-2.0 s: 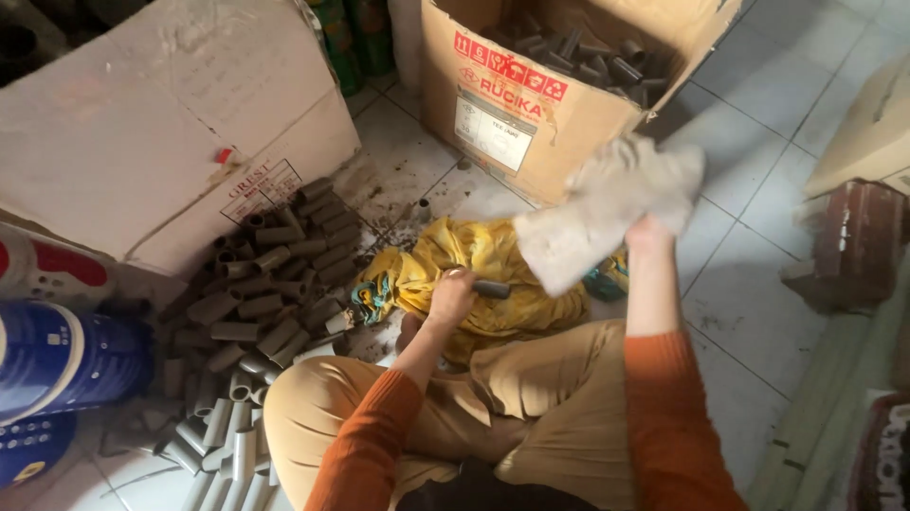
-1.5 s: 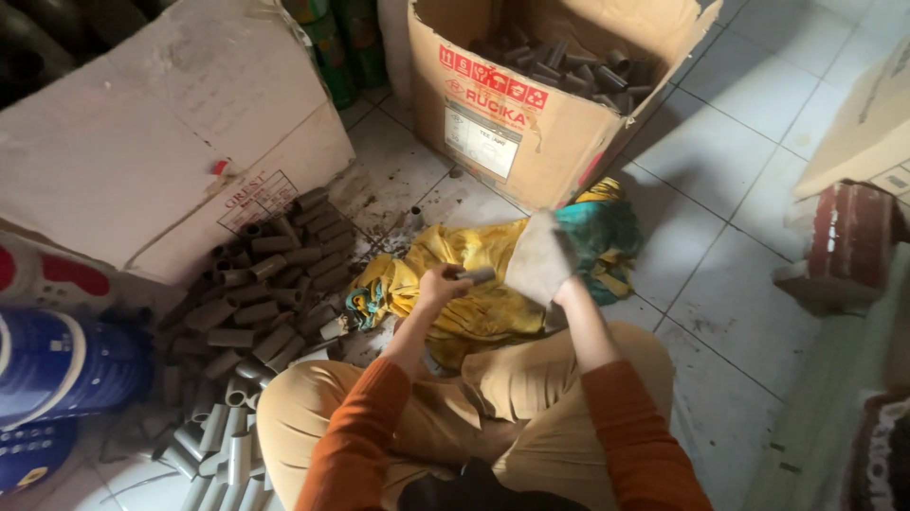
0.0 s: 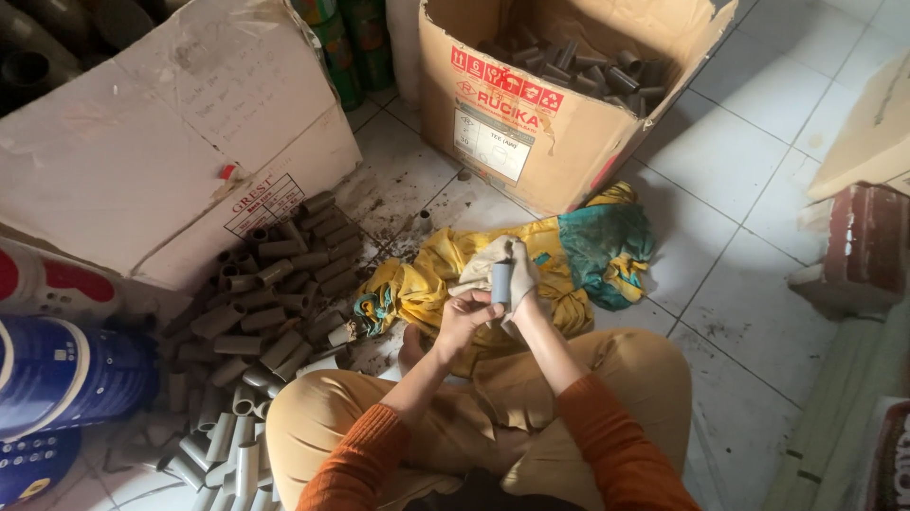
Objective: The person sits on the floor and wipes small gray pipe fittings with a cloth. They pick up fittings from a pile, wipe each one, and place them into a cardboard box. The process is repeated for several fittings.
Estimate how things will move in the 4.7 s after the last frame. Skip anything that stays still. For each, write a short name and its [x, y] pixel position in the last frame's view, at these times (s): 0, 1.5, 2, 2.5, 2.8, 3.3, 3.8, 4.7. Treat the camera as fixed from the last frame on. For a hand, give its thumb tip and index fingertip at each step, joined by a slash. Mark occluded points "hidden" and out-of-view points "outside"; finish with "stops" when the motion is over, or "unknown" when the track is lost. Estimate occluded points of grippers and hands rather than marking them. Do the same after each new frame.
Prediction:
beige wiping rag: [498, 267] [511, 278] [492, 278] [489, 287] [492, 289] [495, 291] [497, 291] [505, 292]
gray pipe fitting: [502, 282] [475, 292] [441, 274] [466, 268] [471, 270] [471, 276] [472, 279] [483, 281]
left hand: [507, 307]/[498, 296] [457, 281]/[464, 267] [425, 267]/[436, 263] [456, 272]/[457, 270] [465, 278]/[464, 277] [473, 285]/[466, 280] [477, 293]/[465, 277] [478, 281]/[481, 292]
right hand: [503, 235]/[495, 249] [521, 234]/[518, 236] [496, 246]/[494, 248] [478, 251]/[474, 251] [487, 255]/[484, 255] [486, 267]/[488, 265] [494, 271]/[495, 261] [505, 265]/[499, 264]

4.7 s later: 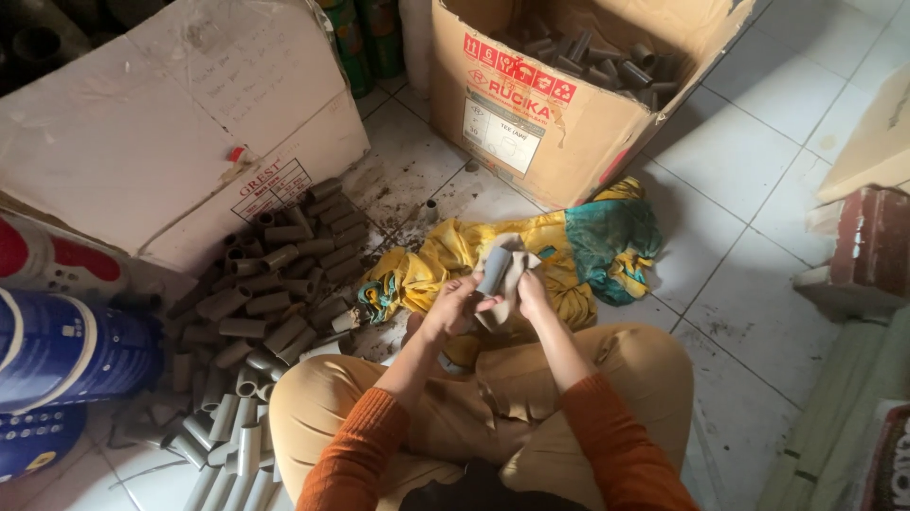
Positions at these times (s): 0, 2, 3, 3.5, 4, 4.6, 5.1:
beige wiping rag: [512, 284] [507, 277] [517, 268] [522, 267] [513, 274] [503, 279] [521, 284]
left hand: [488, 271]/[490, 282] [486, 290]/[477, 263] [494, 295]/[482, 262] [498, 301]/[497, 273] [493, 299]/[494, 274] [478, 271]/[480, 272] [493, 296]/[492, 276]
right hand: [513, 257]/[507, 256] [515, 247]/[514, 242] [527, 248]/[521, 247] [509, 250]/[509, 250] [513, 254]/[512, 245] [484, 276]/[495, 254] [500, 259]/[501, 266]

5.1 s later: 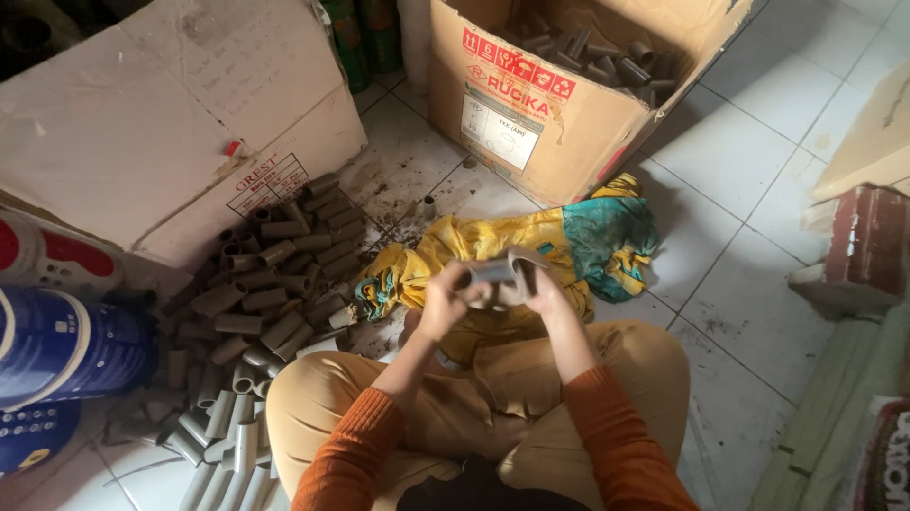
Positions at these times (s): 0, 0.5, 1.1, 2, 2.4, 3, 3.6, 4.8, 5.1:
beige wiping rag: [515, 277] [510, 273] [530, 264] [518, 257] [507, 260] [489, 266] [616, 218] [564, 250] [564, 250]
yellow and teal cloth: [537, 253] [537, 253] [537, 253] [537, 253] [537, 253] [537, 253] [537, 253] [446, 270] [467, 266]
gray pipe fitting: [489, 271] [476, 263] [492, 267] [482, 265] [503, 281] [495, 30] hidden hidden hidden
gray pipe fitting: hidden hidden hidden hidden hidden hidden [321, 246] [333, 237] [378, 247]
left hand: [486, 289]/[485, 269] [479, 272]/[468, 250] [485, 281]/[476, 263] [464, 256]/[470, 268] [512, 309]/[513, 298] [511, 76]/[476, 34] [334, 249]/[324, 239] [349, 231]/[347, 229] [365, 228]/[369, 233]
right hand: [494, 252]/[495, 259] [504, 252]/[500, 245] [531, 243]/[521, 240] [502, 260]/[500, 247] [514, 249]/[513, 249] [521, 254]/[516, 247] [566, 239]/[580, 228] [393, 241]/[399, 228] [386, 272]/[387, 253]

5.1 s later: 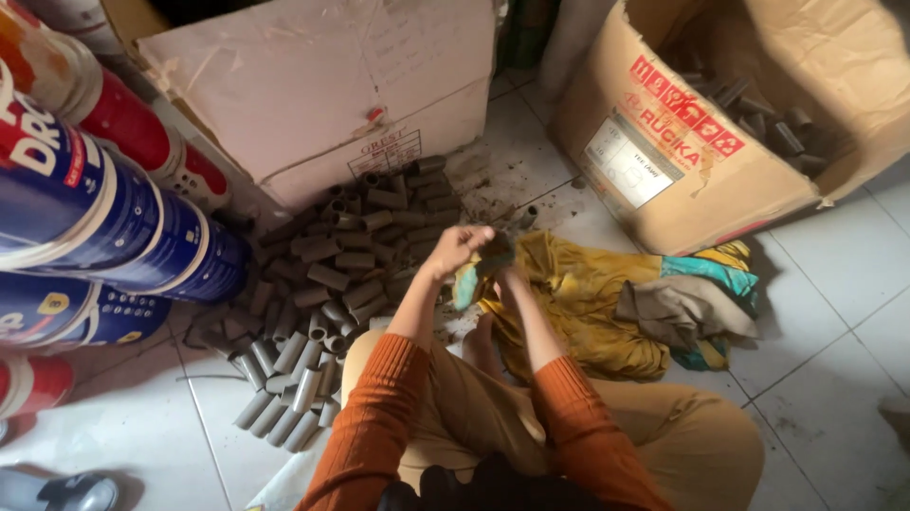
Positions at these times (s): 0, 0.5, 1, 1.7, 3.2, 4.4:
gray pipe fitting: [488, 248] hidden hidden [454, 245] [442, 236] [450, 240]
left hand: [490, 230]/[489, 234] [442, 283]/[443, 279] [433, 251]/[433, 246] [468, 239]/[460, 238] [455, 237]/[440, 231] [466, 232]/[460, 218]
right hand: [483, 273]/[486, 253] [501, 272]/[506, 259] [505, 253]/[513, 249] [492, 240]/[494, 235] [468, 280]/[470, 275] [464, 265]/[477, 263]

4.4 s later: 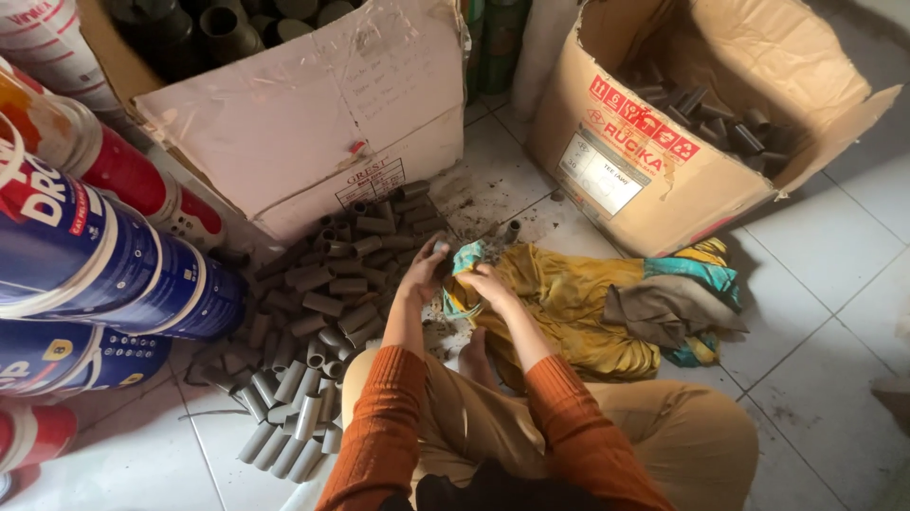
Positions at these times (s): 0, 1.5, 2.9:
gray pipe fitting: [439, 255] [540, 308] [540, 308]
gray pipe fitting: hidden [415, 254] [431, 267]
left hand: [453, 245]/[447, 233] [423, 245]/[414, 250] [438, 244]/[410, 252]

